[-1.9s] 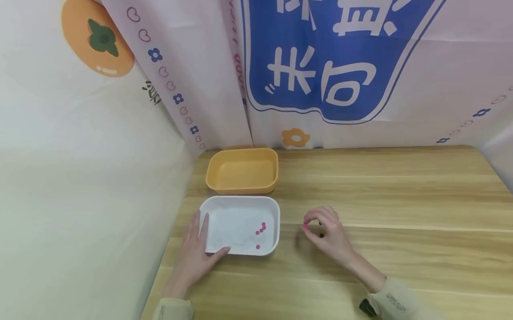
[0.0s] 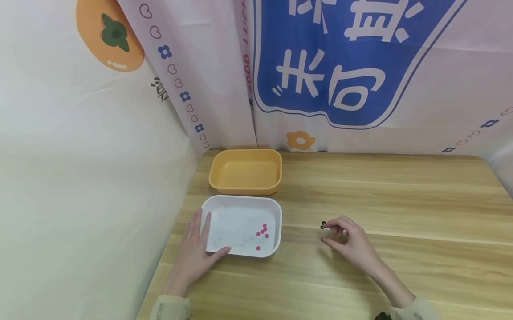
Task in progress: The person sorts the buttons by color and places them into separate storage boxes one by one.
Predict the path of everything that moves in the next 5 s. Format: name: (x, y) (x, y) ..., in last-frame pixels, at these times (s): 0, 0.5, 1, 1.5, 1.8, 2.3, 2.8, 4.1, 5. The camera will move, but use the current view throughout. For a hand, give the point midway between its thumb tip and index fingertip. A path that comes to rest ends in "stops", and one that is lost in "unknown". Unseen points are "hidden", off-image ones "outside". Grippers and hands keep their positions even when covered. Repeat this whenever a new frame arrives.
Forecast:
black button: (322, 239) (322, 239) (322, 239) (325, 243) (325, 239) (327, 239) (331, 227) (288, 188) (240, 164)
right hand: (317, 235) (316, 237) (315, 241) (317, 243) (316, 240) (317, 241) (321, 229) (280, 190) (268, 173)

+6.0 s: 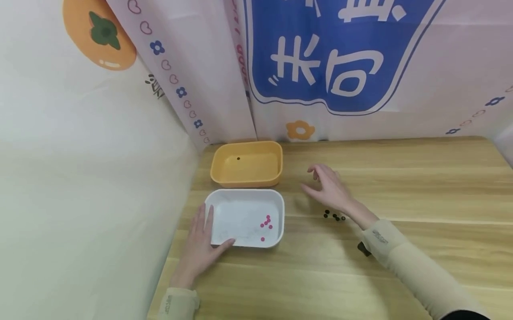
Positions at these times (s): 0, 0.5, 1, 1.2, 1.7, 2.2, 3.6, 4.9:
black button: (327, 212) (327, 212) (327, 212) (328, 211) (327, 210) (328, 207) (317, 184) (278, 170)
right hand: (297, 179) (312, 199) (319, 209) (319, 211) (319, 210) (319, 205) (308, 185) (270, 172)

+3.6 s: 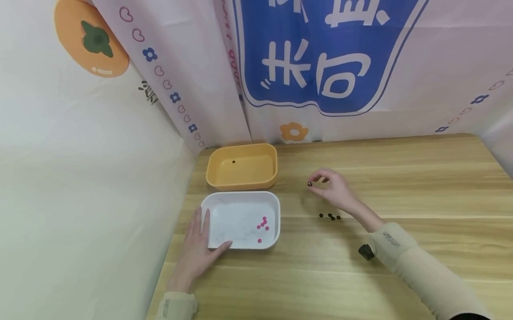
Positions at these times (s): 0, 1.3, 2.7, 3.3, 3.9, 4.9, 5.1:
black button: (310, 184) (271, 172) (249, 178) stops
right hand: (302, 186) (264, 174) (263, 175) (306, 181) (315, 204) (311, 218) (312, 217)

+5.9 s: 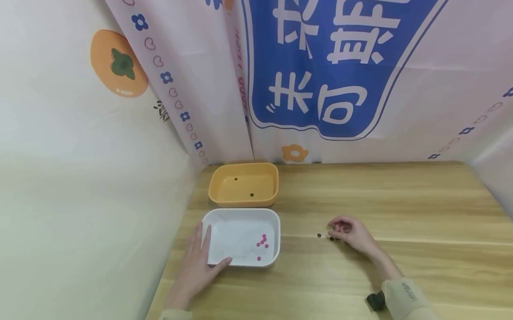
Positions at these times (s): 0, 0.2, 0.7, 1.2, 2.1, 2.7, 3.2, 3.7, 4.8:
black button: hidden (330, 232) (330, 231) (331, 234) (332, 230) (334, 228) (337, 227) (336, 223) (334, 228)
right hand: (320, 230) (321, 234) (323, 232) (323, 234) (326, 230) (327, 227) (330, 224) (331, 222) (328, 228)

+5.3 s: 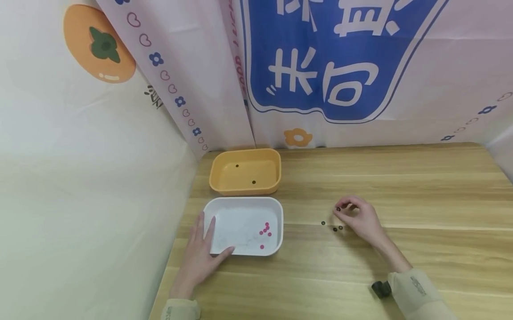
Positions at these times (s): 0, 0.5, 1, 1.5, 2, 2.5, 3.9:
black button: (338, 209) (323, 191) (304, 180) (283, 174) (271, 183) stops
right hand: (327, 210) (313, 192) (295, 182) (273, 176) (262, 174) (280, 186) (314, 221)

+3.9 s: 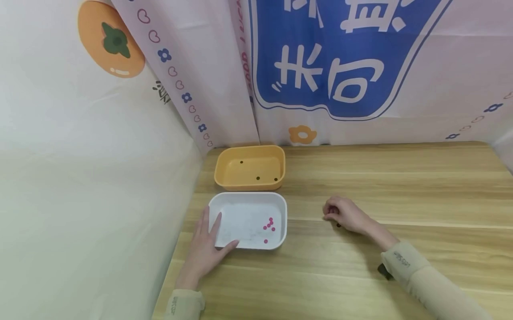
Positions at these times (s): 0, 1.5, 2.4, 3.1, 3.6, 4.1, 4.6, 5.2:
black button: (325, 217) (323, 210) (307, 185) (287, 173) (276, 172) (256, 160) stops
right hand: (317, 217) (316, 211) (299, 186) (279, 175) (268, 174) (283, 183) (316, 203) (327, 222)

